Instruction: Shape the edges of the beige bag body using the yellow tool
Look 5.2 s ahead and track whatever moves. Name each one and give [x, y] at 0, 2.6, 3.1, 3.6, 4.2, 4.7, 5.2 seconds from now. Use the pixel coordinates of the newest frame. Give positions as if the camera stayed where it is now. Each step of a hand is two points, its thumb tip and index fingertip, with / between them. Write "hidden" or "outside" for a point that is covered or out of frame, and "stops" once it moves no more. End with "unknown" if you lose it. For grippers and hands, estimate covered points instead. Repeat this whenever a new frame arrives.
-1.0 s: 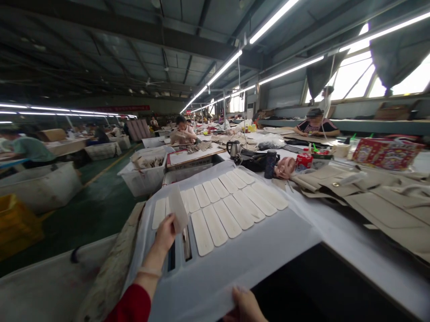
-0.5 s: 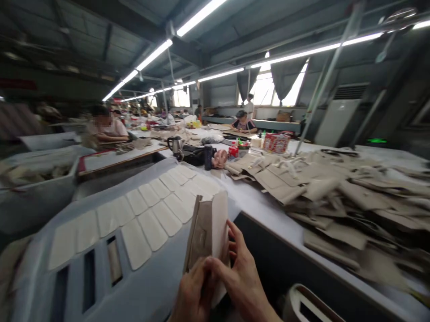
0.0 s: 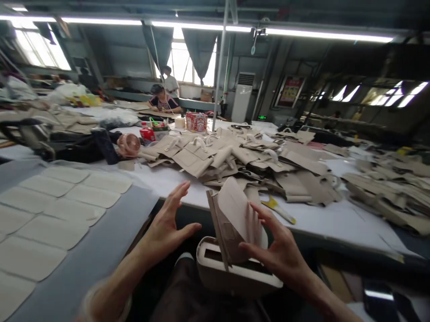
cream oblong base panel: [241, 215] [246, 258] [245, 256] [246, 258] stops
beige bag body: [236, 272] [243, 264] stops
left hand: [196, 223]/[187, 186] [196, 248]/[205, 241] [195, 250]/[204, 246] [199, 246]/[208, 244] [202, 243]/[208, 241] [203, 247]/[209, 242] [206, 243]/[211, 238]
right hand: [245, 241]/[250, 205] [222, 259]/[212, 248] [217, 261]/[204, 252] [219, 259]/[204, 253] [219, 259]/[204, 251] [219, 260]/[204, 252] [221, 262]/[204, 250]

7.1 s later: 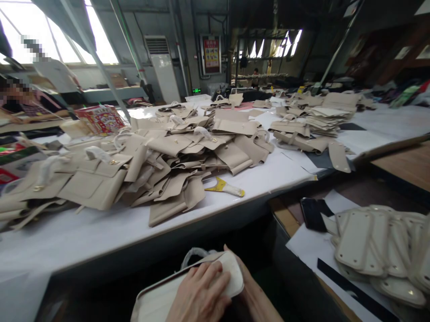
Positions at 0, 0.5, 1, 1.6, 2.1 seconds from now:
cream oblong base panel: [181, 290] [181, 294] [178, 299] [169, 295] [199, 298]
beige bag body: [187, 290] [189, 296] [185, 303] [176, 303] [198, 302]
left hand: [224, 299]/[231, 280] [240, 318]/[232, 278] [246, 312]/[237, 280] [217, 281]/[224, 274] [226, 256]/[234, 260]

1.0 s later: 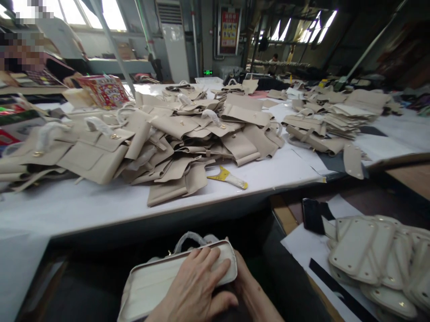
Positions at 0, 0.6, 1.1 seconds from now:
cream oblong base panel: [171, 281] [163, 275] [192, 281]
beige bag body: [178, 284] [169, 284] [191, 286]
left hand: [238, 303]/[232, 270] [212, 269]/[220, 263] [223, 246]/[230, 250]
right hand: [228, 250]/[213, 249] [229, 261]/[225, 260] [231, 255]/[225, 260]

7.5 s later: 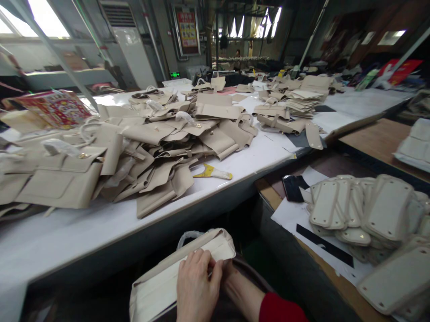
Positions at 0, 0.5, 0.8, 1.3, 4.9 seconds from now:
cream oblong base panel: [173, 279] [176, 279] [174, 286] [174, 279] [201, 263]
beige bag body: [181, 277] [183, 280] [182, 287] [181, 285] [199, 261]
left hand: [218, 261]/[213, 273] [215, 261]/[215, 272] [215, 263]/[215, 272] [206, 274]/[210, 277] [238, 210]/[248, 237]

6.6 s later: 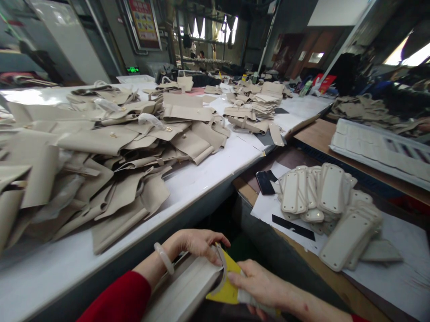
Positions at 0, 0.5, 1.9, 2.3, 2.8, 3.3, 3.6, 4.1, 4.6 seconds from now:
cream oblong base panel: [189, 290] [188, 291] [181, 294] [191, 290] [197, 279] [191, 287] [187, 289] [192, 284] [193, 280]
beige bag body: [185, 286] [184, 287] [179, 291] [184, 289] [190, 278] [187, 285] [182, 290] [187, 284] [188, 281]
yellow forked tool with white-wrapped handle: [232, 283] [232, 281] [206, 278] [247, 256] [206, 230] [203, 235] [235, 232] [219, 233] [217, 232]
left hand: [221, 272]/[231, 248] [221, 271]/[230, 246] [222, 262]/[227, 223] [201, 238]/[209, 241] unknown
right hand: [229, 277]/[230, 288] [229, 274]/[232, 287] [204, 261]/[203, 291] [234, 250]/[226, 270] [201, 238]/[200, 248] [203, 242]/[205, 250] [227, 233]/[238, 247] [203, 228]/[216, 226] [198, 230]/[211, 224]

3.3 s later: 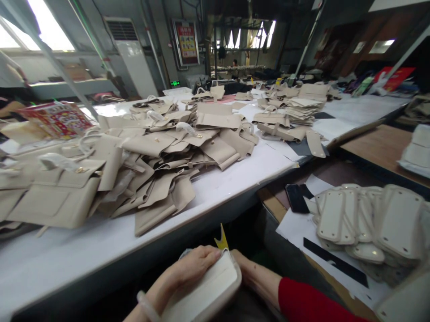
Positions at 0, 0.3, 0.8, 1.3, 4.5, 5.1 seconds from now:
cream oblong base panel: [207, 292] [203, 292] [208, 288] [209, 285] [166, 316] [171, 318]
beige bag body: [203, 288] [199, 291] [204, 287] [205, 284] [169, 304] [173, 308]
yellow forked tool with white-wrapped handle: [222, 242] [256, 248] [239, 244] [237, 243] [134, 306] [150, 312]
left hand: [222, 251]/[220, 271] [222, 254]/[216, 272] [222, 256]/[217, 230] [222, 255]/[226, 234] outside/[123, 309] outside
right hand: [222, 249]/[223, 258] [248, 246]/[259, 265] [223, 235]/[236, 236] [218, 236]/[231, 233] outside/[129, 303] outside/[141, 303]

